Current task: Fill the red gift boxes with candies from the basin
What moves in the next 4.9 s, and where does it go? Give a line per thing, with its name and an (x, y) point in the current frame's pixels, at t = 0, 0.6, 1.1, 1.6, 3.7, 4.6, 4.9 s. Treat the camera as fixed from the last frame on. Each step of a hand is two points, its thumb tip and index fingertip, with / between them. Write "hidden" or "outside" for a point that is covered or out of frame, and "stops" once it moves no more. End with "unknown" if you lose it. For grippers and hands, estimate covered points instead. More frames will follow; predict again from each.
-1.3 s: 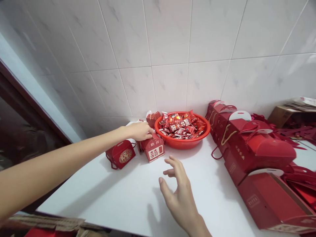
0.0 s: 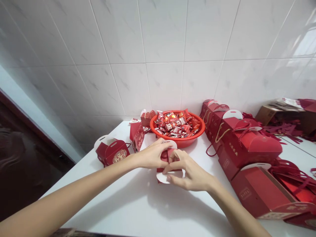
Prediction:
red gift box with white rectangular label: (168, 169) (168, 163) (167, 168) (170, 167) (174, 163) stops
left hand: (171, 165)/(174, 157) (158, 157)/(170, 141) (147, 167)/(167, 143) (156, 176)/(163, 144) (173, 140)/(173, 136) (178, 122)/(177, 123) (177, 120)/(176, 120)
right hand: (166, 178)/(164, 178) (172, 171)/(170, 160) (178, 179)/(163, 172) (181, 176)/(183, 160) (192, 149)/(189, 151) (192, 147)/(189, 150) (192, 147)/(189, 150)

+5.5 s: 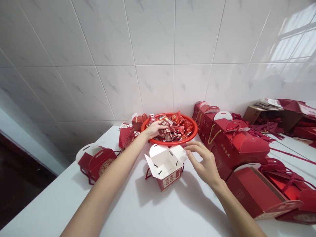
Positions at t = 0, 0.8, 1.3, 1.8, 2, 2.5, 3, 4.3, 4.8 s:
small dark red wrapped candy: hidden hidden hidden hidden hidden (177, 154) (169, 154) hidden hidden
left hand: (169, 128)/(169, 122) (164, 136)/(172, 135) (162, 129)/(165, 127) unknown
right hand: (188, 150)/(184, 152) (188, 150)/(185, 153) (189, 150)/(185, 152) (190, 150)/(186, 152) (191, 148)/(188, 149) (197, 140)/(189, 145) (195, 144)/(190, 143) (179, 162)/(175, 158) (180, 159)/(178, 160)

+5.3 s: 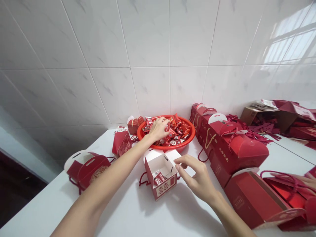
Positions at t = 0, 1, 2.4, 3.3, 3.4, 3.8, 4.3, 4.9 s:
red gift box with white rectangular label: (162, 176) (162, 176) (162, 176) (159, 181) (158, 181) (155, 191) (158, 198) (161, 199)
red and gold snack packet: hidden hidden (186, 151) (161, 172) (161, 172) (161, 172) hidden hidden
left hand: (168, 134)/(170, 125) (172, 146)/(175, 144) (174, 152)/(178, 146) (145, 178)/(154, 162) (145, 177)/(152, 159) (140, 188)/(153, 165) (141, 176)/(157, 163) (157, 173)/(161, 159)
right hand: (178, 165)/(175, 167) (179, 164)/(175, 167) (194, 147)/(188, 147) (173, 166)/(169, 162) (176, 163)/(174, 157) (170, 178)/(169, 166) (170, 211)/(163, 182) (166, 182)/(165, 168)

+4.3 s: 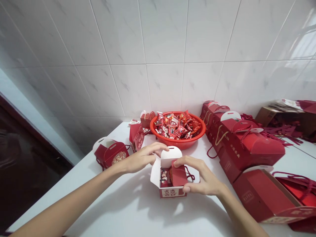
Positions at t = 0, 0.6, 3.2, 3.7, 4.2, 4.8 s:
left hand: (156, 161)/(169, 152) (169, 160)/(172, 149) (175, 177)/(174, 167) (175, 177)/(174, 167) (175, 177)/(175, 167) (174, 176)/(174, 157)
right hand: (182, 190)/(175, 168) (177, 168)/(176, 157) unknown

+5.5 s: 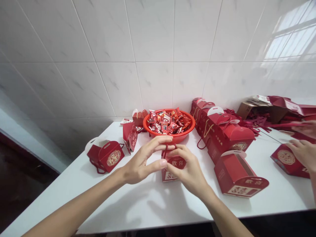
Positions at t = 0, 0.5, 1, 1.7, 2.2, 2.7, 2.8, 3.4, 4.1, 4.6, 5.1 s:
red gift box with white rectangular label: (173, 165) (202, 186) hidden hidden hidden hidden hidden hidden hidden hidden hidden
red gift box with round gold emblem: (105, 156) (105, 156) (105, 156) (105, 156) (105, 156) (105, 156) (105, 156) (147, 170) (158, 163) (161, 155) (162, 156)
left hand: (167, 161)/(174, 142) (156, 148)/(161, 140) (163, 151)/(164, 154) (164, 156)/(166, 161) (158, 149)/(161, 152) (103, 134)/(100, 135) (100, 140)/(93, 139) (145, 151)/(154, 158) (151, 172)/(161, 147) (152, 157)/(157, 139) (159, 125)/(163, 127)
right hand: (165, 161)/(167, 160) (210, 160)/(206, 160) unknown

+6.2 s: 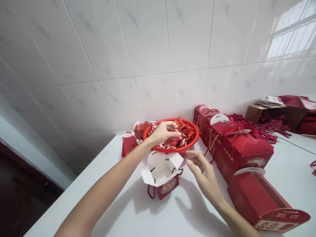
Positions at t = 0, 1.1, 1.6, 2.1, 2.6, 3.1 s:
long red snack packet with white top: hidden (173, 122) (196, 145) stops
left hand: (182, 135)/(177, 132) (175, 123)/(175, 122) (178, 135)/(180, 134) (173, 150)/(175, 145) (169, 146)/(174, 143) (169, 140)/(171, 132)
right hand: (187, 160)/(186, 154) (196, 154)/(192, 152) (199, 153)/(195, 148) stops

